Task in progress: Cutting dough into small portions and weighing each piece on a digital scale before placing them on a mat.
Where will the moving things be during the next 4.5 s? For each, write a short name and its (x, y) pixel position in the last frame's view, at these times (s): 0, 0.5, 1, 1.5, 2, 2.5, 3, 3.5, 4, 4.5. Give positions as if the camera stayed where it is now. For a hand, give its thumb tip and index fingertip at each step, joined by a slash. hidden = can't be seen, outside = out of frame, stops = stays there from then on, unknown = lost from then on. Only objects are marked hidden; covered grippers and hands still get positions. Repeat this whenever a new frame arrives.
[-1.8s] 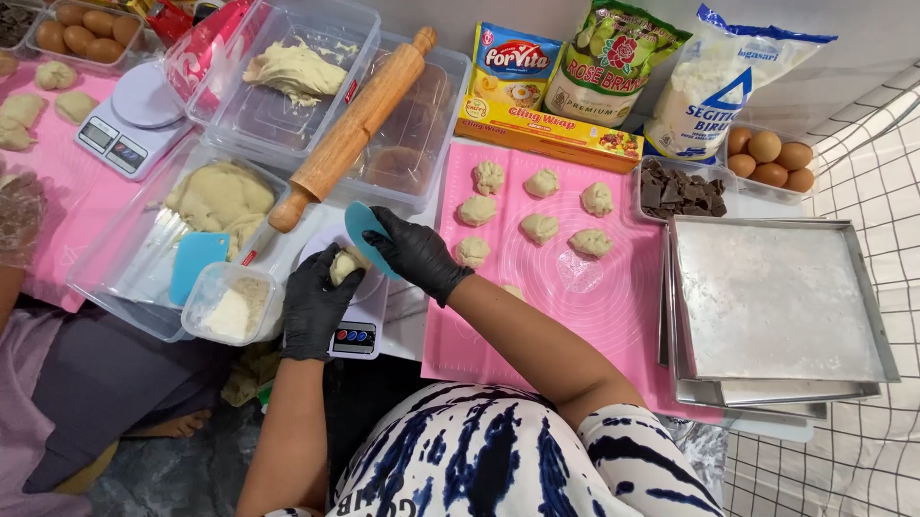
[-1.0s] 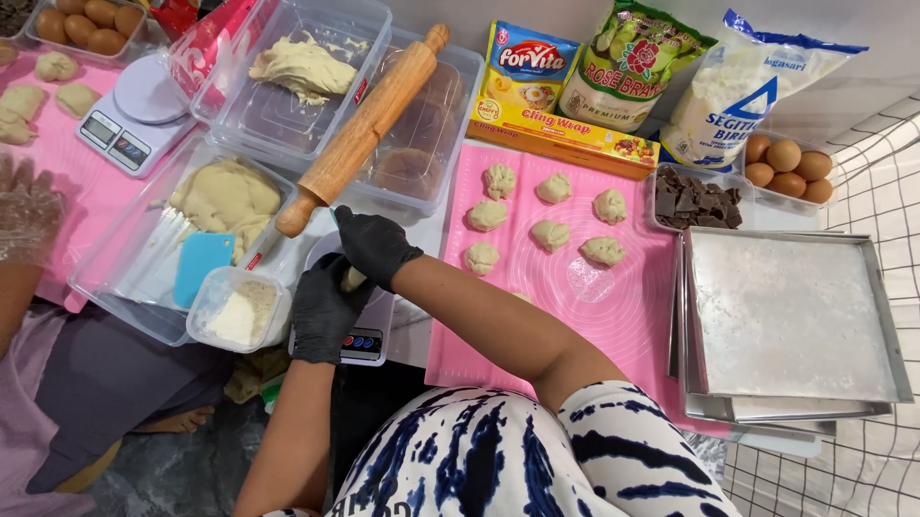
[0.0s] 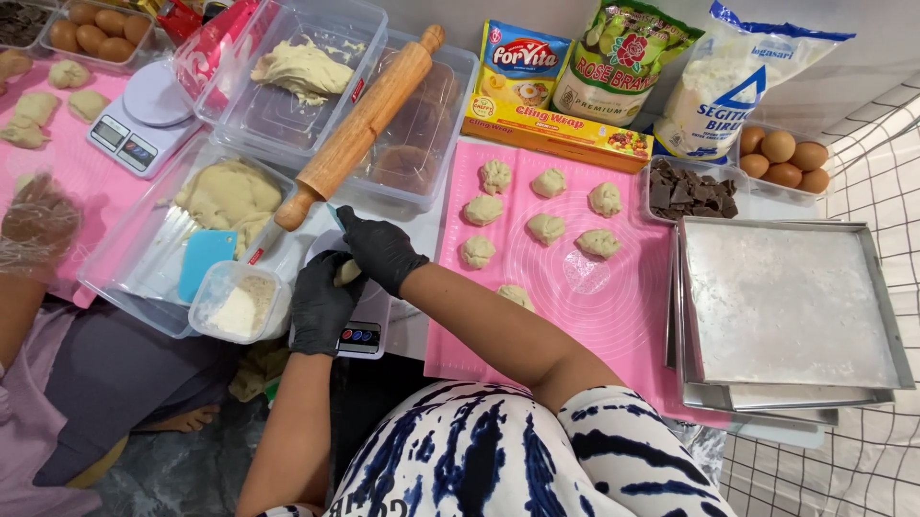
blue plastic dough scraper: (335, 217) (416, 252) (559, 291) (615, 304) (612, 313) (605, 317) (676, 313) (603, 314) stops
small dough piece: hidden (370, 254) (370, 254) (370, 250) (372, 253) (352, 227) (514, 290) hidden hidden hidden
left hand: (363, 261)/(343, 248) (372, 271)/(345, 254) (375, 267)/(331, 240) (382, 256)/(363, 234) (383, 253)/(374, 238) (365, 222)/(358, 209) (516, 295)/(527, 260) (542, 319)/(544, 294) (559, 322)/(558, 298) (533, 315)/(543, 302)
right hand: (340, 244)/(337, 204) (409, 254)/(425, 232) (558, 286)/(573, 281) (622, 293)/(632, 293) (620, 305)/(629, 304) (614, 304)/(628, 307) (684, 321)/(701, 311) (607, 320)/(619, 307) (628, 331)/(654, 314) (619, 326)/(644, 313)

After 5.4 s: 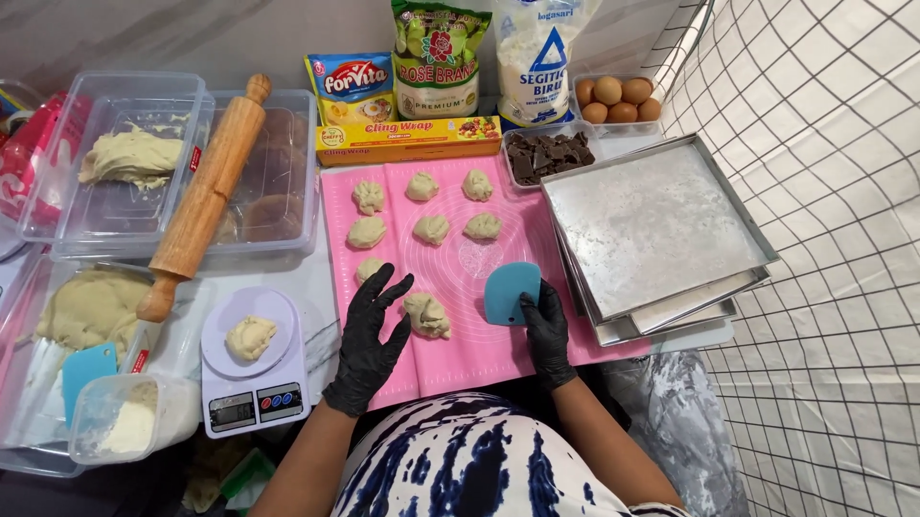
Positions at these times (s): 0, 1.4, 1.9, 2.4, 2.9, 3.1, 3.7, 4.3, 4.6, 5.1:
blue plastic dough scraper: (512, 293) (508, 293) (506, 293) (510, 294) (508, 296) (508, 298) (510, 298) (321, 297) (272, 301) (244, 291)
left hand: (409, 317)/(408, 278) (377, 337)/(374, 302) (344, 326)/(333, 293) (308, 325)/(284, 291) (401, 342)/(382, 300) (377, 319)/(362, 284) (231, 356)/(207, 324) (265, 348)/(240, 308) (268, 340)/(246, 307) (267, 343)/(250, 312)
right hand: (525, 301)/(541, 280) (519, 294)/(535, 277) (517, 297)/(534, 279) (521, 298)/(538, 279) (520, 305)/(538, 283) (542, 300)/(541, 284) (530, 303)/(541, 281) (321, 297)/(322, 258) (272, 301)/(270, 253) (258, 316)/(235, 262)

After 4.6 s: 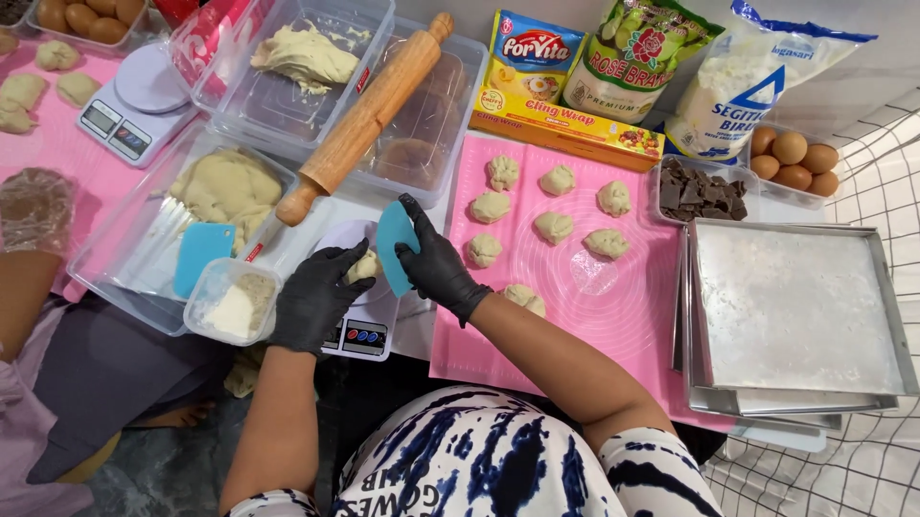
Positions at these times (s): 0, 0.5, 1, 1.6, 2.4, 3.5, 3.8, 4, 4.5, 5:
blue plastic dough scraper: (397, 247) (375, 228) (374, 226) (371, 225) (571, 307) (592, 317) (583, 317) (583, 316) (601, 311) (599, 310)
dough ball: (362, 264) (361, 266) (353, 267) (361, 268) (379, 280) (394, 285) stops
small dough scrap: hidden hidden hidden hidden (383, 256) (374, 251) (370, 248) (367, 246) (519, 293) hidden
left hand: (375, 281)/(366, 242) (371, 282)/(365, 247) (363, 272)/(355, 262) (366, 271)/(358, 244) (375, 281)/(354, 226) (391, 261)/(369, 227) (376, 246)/(371, 236) (384, 238)/(381, 229) (521, 296)/(528, 285) (537, 330)/(544, 298)
right hand: (399, 247)/(409, 200) (379, 256)/(377, 197) (374, 287)/(348, 223) (381, 256)/(374, 208) (586, 308)/(587, 302) (602, 334)/(607, 316) (595, 333)/(597, 319) (596, 332)/(599, 317) (607, 322)/(618, 311) (602, 321)/(614, 311)

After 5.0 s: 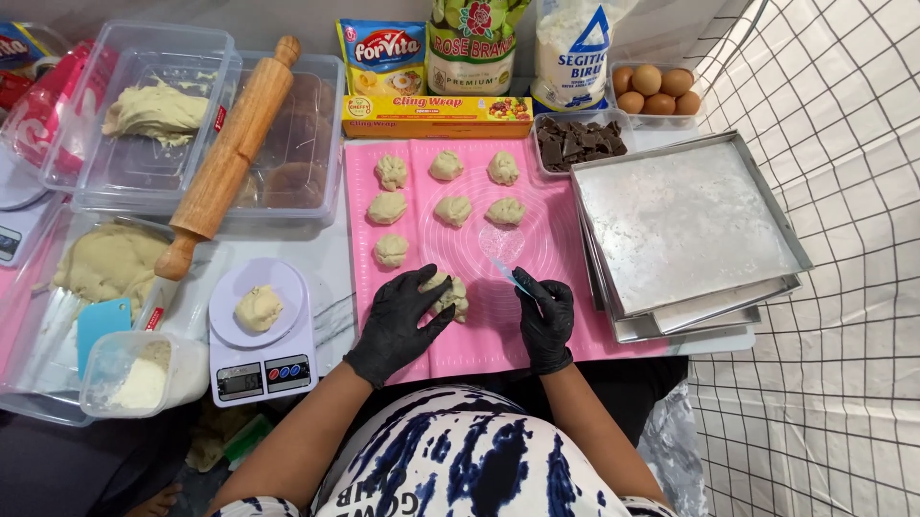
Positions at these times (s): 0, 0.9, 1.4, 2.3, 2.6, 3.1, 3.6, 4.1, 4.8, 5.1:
blue plastic dough scraper: (510, 277) (520, 280) (372, 243) (225, 285) (210, 285) (220, 276) (237, 280) (246, 276) (314, 253) (454, 267)
left hand: (453, 312)/(451, 280) (294, 301)/(241, 274) (287, 304)/(222, 288) (287, 307)/(242, 293) (292, 303)/(257, 297) (293, 308)/(254, 295) (307, 312)/(241, 290) (231, 325)/(177, 308) (264, 290)/(249, 270) (285, 276)/(263, 260)
right hand: (518, 287)/(522, 274) (520, 289)/(536, 276) (376, 251)/(389, 223) (270, 295)/(240, 273) (253, 298)/(215, 277) (262, 305)/(257, 288) (282, 304)/(272, 285) (290, 291)/(275, 273) (341, 268)/(342, 235) (479, 280)/(497, 254)

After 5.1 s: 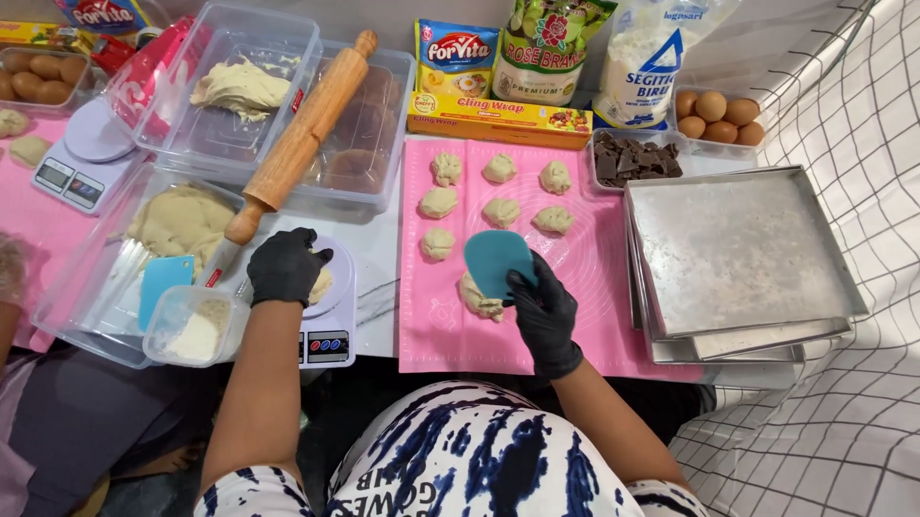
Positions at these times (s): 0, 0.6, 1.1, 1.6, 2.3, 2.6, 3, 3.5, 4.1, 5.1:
blue plastic dough scraper: (499, 263) (591, 305) (592, 307) (574, 296) (478, 269) (352, 260) (315, 255) (290, 244) (284, 251) (534, 268)
dough ball: (319, 284) (319, 284) (319, 284) (319, 284) (319, 284) (307, 281) (307, 281) (297, 280) hidden (342, 283)
left hand: (331, 254)/(313, 236) (478, 283)/(495, 267) (465, 266)/(469, 232) (211, 280)/(199, 238) (334, 302)/(310, 261) (320, 290)/(306, 261) (321, 286)/(309, 262) (320, 290)/(309, 269) (324, 300)/(319, 282) (353, 287)/(331, 257)
right hand: (522, 278)/(543, 256) (600, 318)/(630, 305) (599, 318)/(618, 303) (586, 306)/(599, 289) (490, 273)/(506, 248) (362, 261)/(366, 243) (330, 266)/(324, 236) (305, 271)/(297, 230) (311, 284)/(287, 248) (546, 300)/(564, 274)

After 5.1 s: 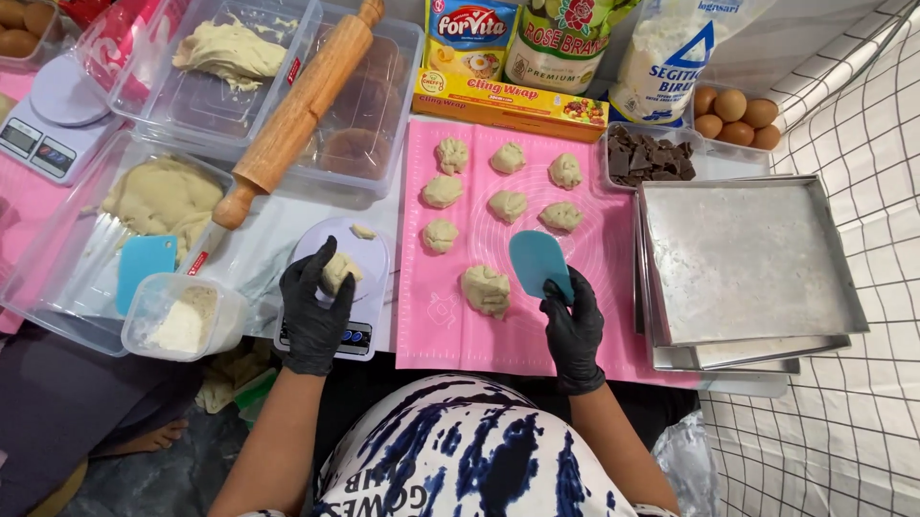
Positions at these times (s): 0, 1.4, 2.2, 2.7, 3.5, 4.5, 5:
blue plastic dough scraper: (540, 264) (580, 277) (537, 274) (503, 303) (476, 302) (468, 302) (536, 286)
left hand: (351, 277)/(328, 244) (489, 291)/(503, 243) (445, 301)/(447, 281) (463, 316)/(450, 275) (443, 322)/(428, 275) (440, 329)/(427, 275) (484, 335)/(475, 291)
right hand: (550, 298)/(572, 272) (587, 304)/(605, 285) (546, 291)/(560, 276) (528, 321)/(524, 297) (514, 305)/(494, 291) (501, 318)/(489, 298) (551, 295)/(558, 281)

